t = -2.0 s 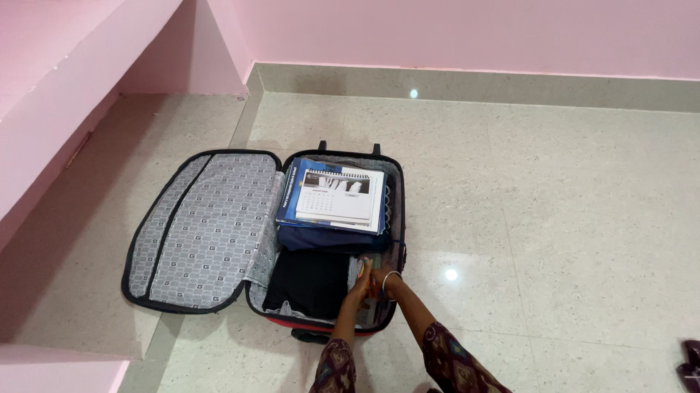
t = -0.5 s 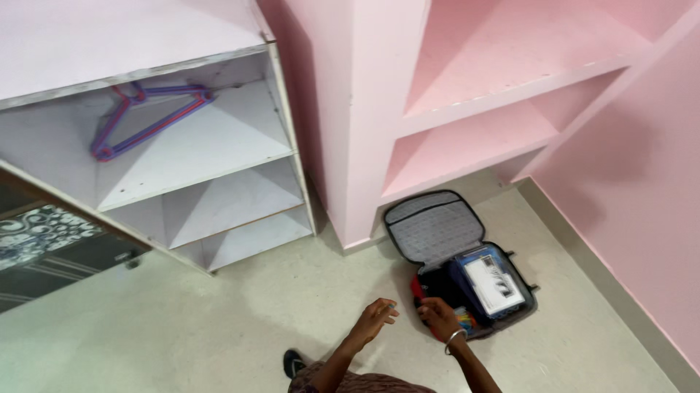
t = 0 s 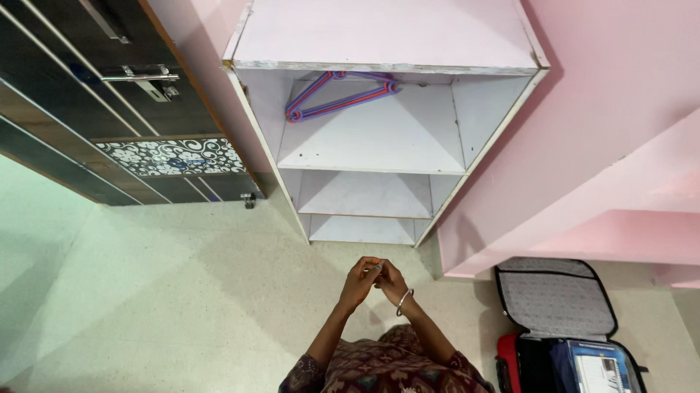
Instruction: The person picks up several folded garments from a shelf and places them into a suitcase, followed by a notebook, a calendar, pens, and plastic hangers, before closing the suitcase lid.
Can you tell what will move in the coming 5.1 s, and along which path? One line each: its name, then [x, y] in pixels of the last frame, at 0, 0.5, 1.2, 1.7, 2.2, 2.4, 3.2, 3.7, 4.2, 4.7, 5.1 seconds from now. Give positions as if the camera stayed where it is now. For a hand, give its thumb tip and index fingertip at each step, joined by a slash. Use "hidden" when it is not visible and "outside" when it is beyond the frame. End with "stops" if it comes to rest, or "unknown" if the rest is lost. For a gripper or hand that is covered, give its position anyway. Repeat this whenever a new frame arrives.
bunch of purple and red plastic hangers: [339, 94] [339, 94] [339, 94] [306, 125] [313, 134] [320, 145] [421, 278] outside outside outside outside
left hand: [378, 269]/[380, 263] [334, 189]/[332, 183] [297, 162]/[293, 153] [298, 156]/[284, 140] [300, 164]/[294, 160] [307, 170]/[311, 177] [397, 303]/[387, 302] outside outside outside outside
right hand: [375, 275]/[370, 264] [330, 193]/[326, 184] [296, 132]/[305, 110] [293, 157]/[306, 142] [294, 192]/[307, 173] [299, 210]/[305, 193] [346, 325]/[369, 316] outside outside outside outside

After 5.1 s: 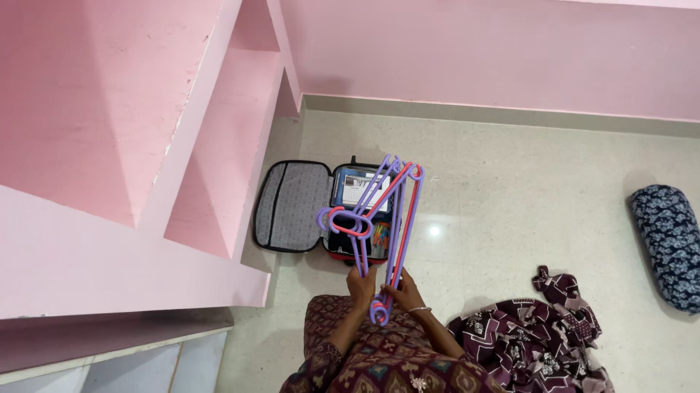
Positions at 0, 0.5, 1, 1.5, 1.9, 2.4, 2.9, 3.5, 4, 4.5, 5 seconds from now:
bunch of purple and red plastic hangers: [380, 229] [372, 213] [356, 206] [354, 218] [358, 221] [361, 220] [360, 216] [357, 214] [347, 222] stops
left hand: [373, 267]/[368, 274] [376, 245]/[366, 246] [353, 225]/[349, 225] [350, 241]/[340, 237] [355, 248]/[346, 242] [356, 248]/[348, 241] [362, 247]/[346, 237] [362, 247]/[346, 236] [381, 255]/[371, 239] [372, 262]/[370, 247] [344, 314]/[339, 306]
right hand: [383, 285]/[390, 264] [388, 259]/[388, 239] [360, 235]/[363, 224] [355, 245]/[358, 235] [361, 245]/[363, 243] [360, 247]/[361, 240] [359, 245]/[364, 237] [360, 244]/[366, 230] [367, 246]/[363, 245] [351, 254]/[345, 255] [332, 316]/[332, 324]

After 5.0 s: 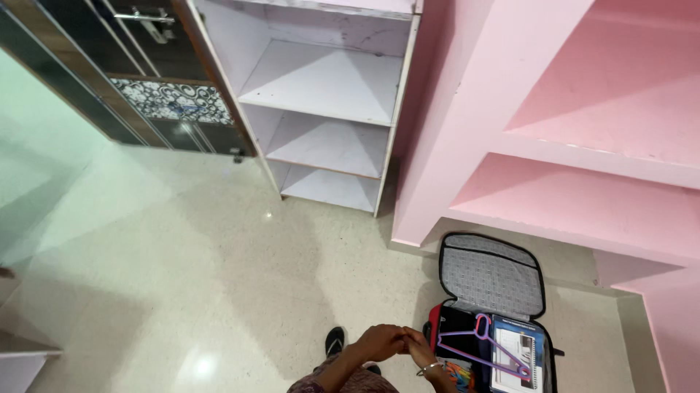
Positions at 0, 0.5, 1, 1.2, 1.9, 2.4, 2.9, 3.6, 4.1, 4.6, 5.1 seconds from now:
left hand: [402, 343]/[407, 337] [331, 319]/[333, 306] [277, 323]/[279, 308] [247, 314]/[251, 296] [220, 300]/[228, 284] [284, 318]/[295, 303] [339, 371]/[355, 358] outside outside [421, 387]/[438, 384] [437, 359]/[451, 357]
right hand: [398, 329]/[390, 328] [333, 311]/[320, 308] [284, 313]/[272, 305] [261, 302]/[253, 293] [250, 287]/[242, 282] [311, 300]/[304, 293] [363, 356]/[357, 345] outside outside [437, 376]/[443, 364] [452, 356]/[458, 353]

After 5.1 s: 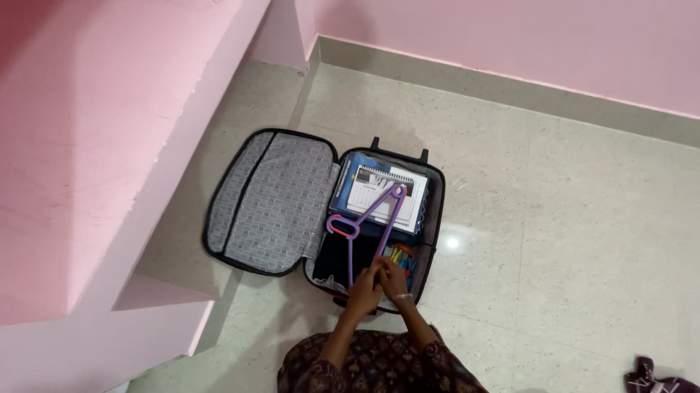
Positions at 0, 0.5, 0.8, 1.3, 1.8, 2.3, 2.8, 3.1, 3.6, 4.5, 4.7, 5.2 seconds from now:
red suitcase with grey lining: [375, 231] [375, 231] [381, 244] [380, 247] [385, 231] [381, 235] [380, 237] [384, 236] [382, 229] [364, 226] [364, 218] [374, 207]
left hand: [380, 286]/[380, 266] [300, 266]/[286, 266] [295, 265]/[279, 268] [303, 272]/[283, 267] [333, 290]/[325, 271] [345, 284]/[336, 272] [396, 321]/[396, 297] [398, 320]/[404, 298] [359, 294]/[387, 288] [370, 289]/[355, 260] [365, 271]/[349, 255] [352, 246]/[338, 248]
right hand: [378, 265]/[375, 254] [370, 279]/[380, 254] [367, 283]/[375, 261] [371, 279]/[380, 267] [443, 273]/[426, 259] [430, 272]/[437, 267] [410, 266]/[435, 255] [415, 263]/[441, 251] [423, 265]/[438, 255] [373, 218]/[378, 204] [382, 227]/[380, 211] [414, 153]/[416, 151]

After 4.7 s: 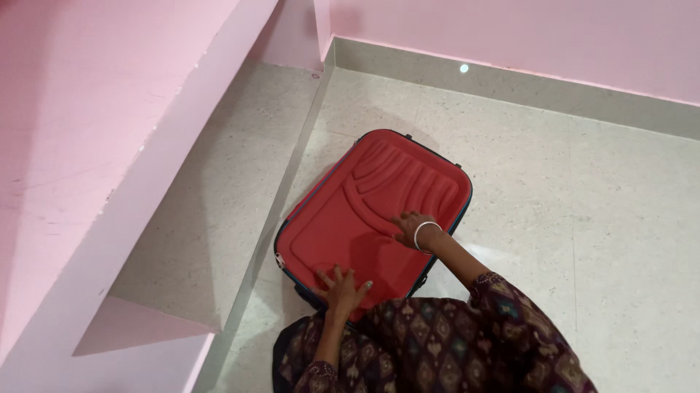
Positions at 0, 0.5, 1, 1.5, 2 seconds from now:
left hand: [371, 291]/[351, 270] [356, 258]/[339, 260] [316, 277]/[295, 310] [317, 275]/[320, 279] [314, 273]/[316, 276]
right hand: [394, 237]/[392, 217] [432, 155]/[432, 154] [419, 173]/[428, 176] [425, 162]/[438, 166] [417, 165]/[433, 165]

